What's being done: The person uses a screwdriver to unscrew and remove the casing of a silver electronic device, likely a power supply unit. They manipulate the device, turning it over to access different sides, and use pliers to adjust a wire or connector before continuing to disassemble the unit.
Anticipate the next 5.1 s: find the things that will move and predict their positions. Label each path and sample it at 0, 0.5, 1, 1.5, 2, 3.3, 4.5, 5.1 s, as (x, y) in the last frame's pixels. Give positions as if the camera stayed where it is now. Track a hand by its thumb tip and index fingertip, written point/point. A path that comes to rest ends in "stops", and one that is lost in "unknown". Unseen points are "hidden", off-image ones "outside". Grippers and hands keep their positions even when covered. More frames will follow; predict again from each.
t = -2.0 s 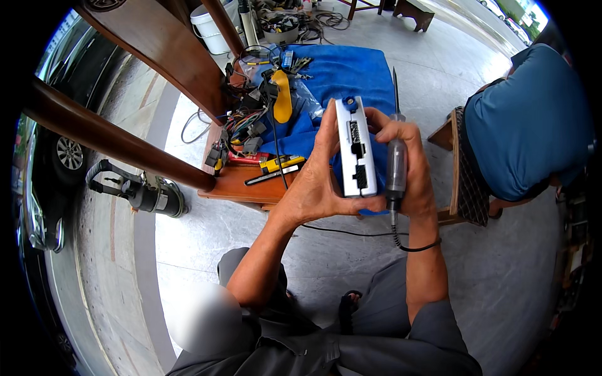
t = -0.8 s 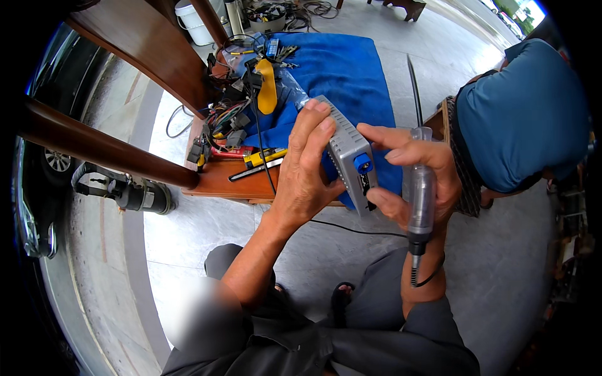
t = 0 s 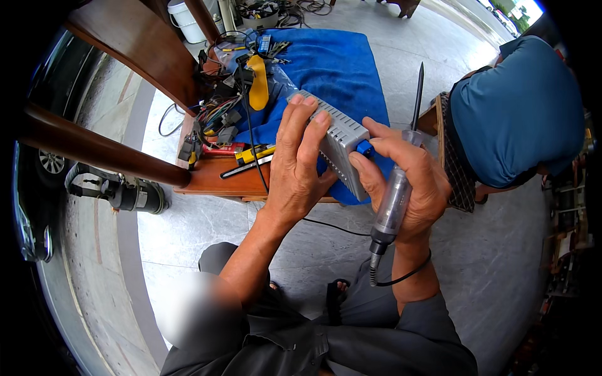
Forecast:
silver electronic box with blue connector: (340, 144) (332, 142) (325, 135) (318, 127) (319, 127) (331, 132) (319, 137) (330, 139)
corded screwdriver-like probe with clear handle: (403, 174) (383, 171) (367, 159) (362, 152) (364, 155) (388, 154) (390, 149) (438, 196)
left hand: (339, 160)/(329, 115) (338, 164)/(321, 107) (344, 167)/(307, 99) (345, 170)/(302, 98) (346, 168)/(305, 100) (342, 157)/(315, 101) (349, 170)/(289, 100) (348, 169)/(294, 98)
right hand: (350, 161)/(376, 142) (338, 154)/(360, 134) (322, 142)/(343, 121) (315, 138)/(337, 116) (320, 136)/(341, 117) (345, 130)/(366, 111) (344, 149)/(361, 99) (464, 215)/(424, 161)

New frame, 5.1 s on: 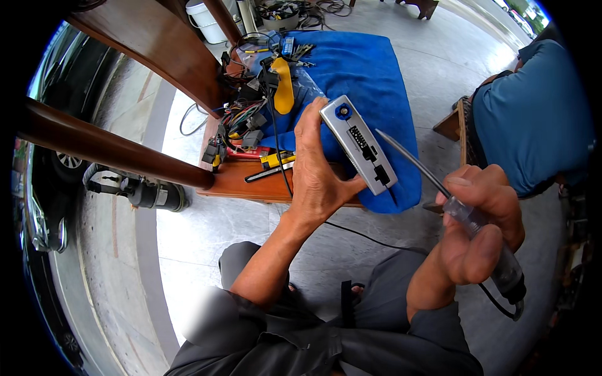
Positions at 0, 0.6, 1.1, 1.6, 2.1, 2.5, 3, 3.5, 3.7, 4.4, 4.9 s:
corded screwdriver-like probe with clear handle: (463, 212) (443, 209) (445, 205) (440, 233) (409, 250) (413, 252) (402, 243) (418, 240) (454, 215) (478, 209) (468, 145)
left hand: (373, 176)/(320, 105) (370, 173)/(326, 104) (370, 172)/(331, 104) (364, 169)/(342, 111) (362, 166)/(331, 110) (362, 167)/(335, 111) (364, 167)/(331, 111) (364, 166)/(333, 108) (366, 167)/(337, 107) unknown
right hand: (486, 233)/(451, 175) (447, 230)/(434, 175) (449, 216)/(435, 168) (424, 245)/(430, 187) (375, 234)/(387, 199) (391, 228)/(395, 203) (356, 231)/(372, 209) (384, 219)/(394, 200) (439, 214)/(429, 195) (467, 194)/(448, 186) (488, 121)/(455, 132)

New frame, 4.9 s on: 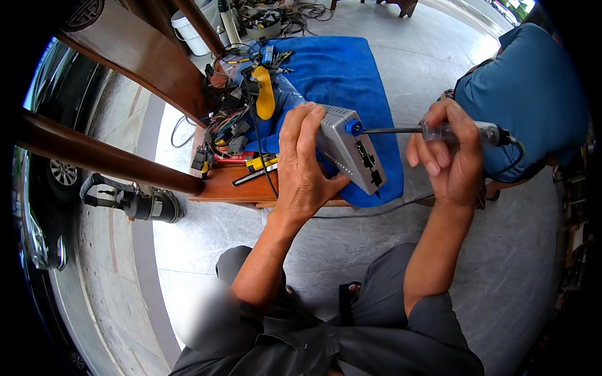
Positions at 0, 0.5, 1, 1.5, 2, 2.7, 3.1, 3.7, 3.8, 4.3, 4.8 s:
silver electronic box with blue connector: (345, 146) (346, 147) (348, 147) (333, 139) (333, 140) (335, 142) (333, 142) (334, 140) (334, 141) (301, 125) (294, 125)
corded screwdriver-like probe with clear handle: (440, 132) (438, 128) (439, 127) (460, 164) (440, 186) (422, 152) (420, 154) (415, 162) (415, 162) (447, 151) (363, 126)
left hand: (346, 167)/(323, 109) (350, 170)/(323, 109) (351, 171)/(325, 110) (345, 165)/(293, 107) (348, 166)/(293, 107) (346, 168)/(295, 108) (349, 170)/(293, 110) (350, 169)/(293, 110) (350, 169)/(293, 109) (344, 158)/(272, 106) (322, 144)/(298, 122)
right hand: (458, 105)/(425, 120) (458, 103)/(425, 118) (458, 102)/(427, 118) (487, 151)/(453, 149) (414, 169)/(407, 167) (429, 133)/(402, 144) (430, 135)/(406, 145) (416, 145)/(395, 152) (417, 145)/(397, 151) (461, 165)/(429, 117) (341, 157)/(341, 104)

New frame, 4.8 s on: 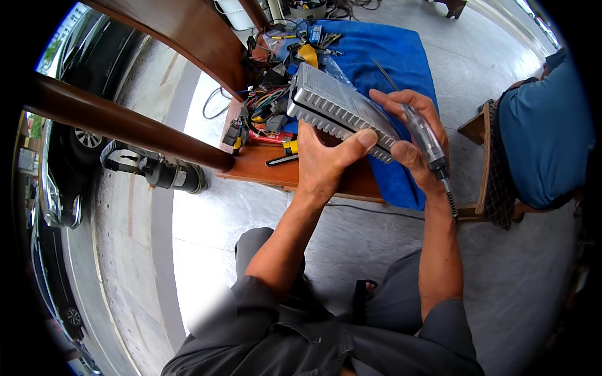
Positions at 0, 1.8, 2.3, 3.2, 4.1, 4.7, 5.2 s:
silver electronic box with blue connector: (341, 111) (350, 104) (336, 100) (341, 100) (345, 101) stops
corded screwdriver-like probe with clear handle: (416, 124) (418, 121) (483, 144) (454, 158) (451, 169) (452, 141) (428, 171)
left hand: (370, 136)/(344, 108) (358, 108)/(357, 102) (297, 96)/(336, 79) (279, 98)/(340, 79) (290, 95)/(344, 82) (295, 95)/(344, 81) (281, 93)/(347, 84)
right hand: (391, 154)/(393, 96) (406, 128)/(398, 94) (517, 152)/(477, 117) (472, 161)/(445, 132) (451, 166)/(437, 136) (472, 130)/(440, 120) (416, 173)/(416, 146)

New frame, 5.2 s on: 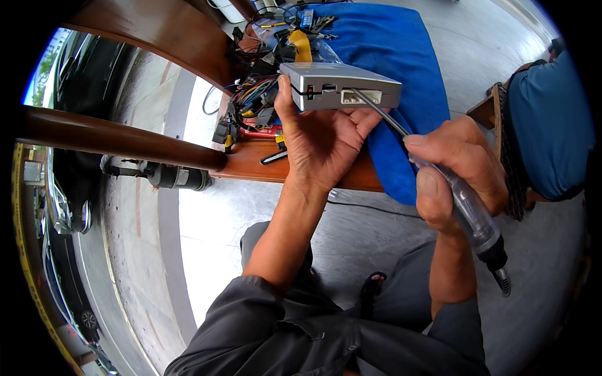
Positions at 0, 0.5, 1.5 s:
corded screwdriver-like probe with clear handle: (435, 167) (407, 197) (449, 164)
left hand: (265, 84)/(341, 69) (264, 85)/(343, 68) (284, 78)/(351, 67)
right hand: (421, 169)/(419, 137) (372, 185)/(379, 163) (459, 161)/(435, 135)

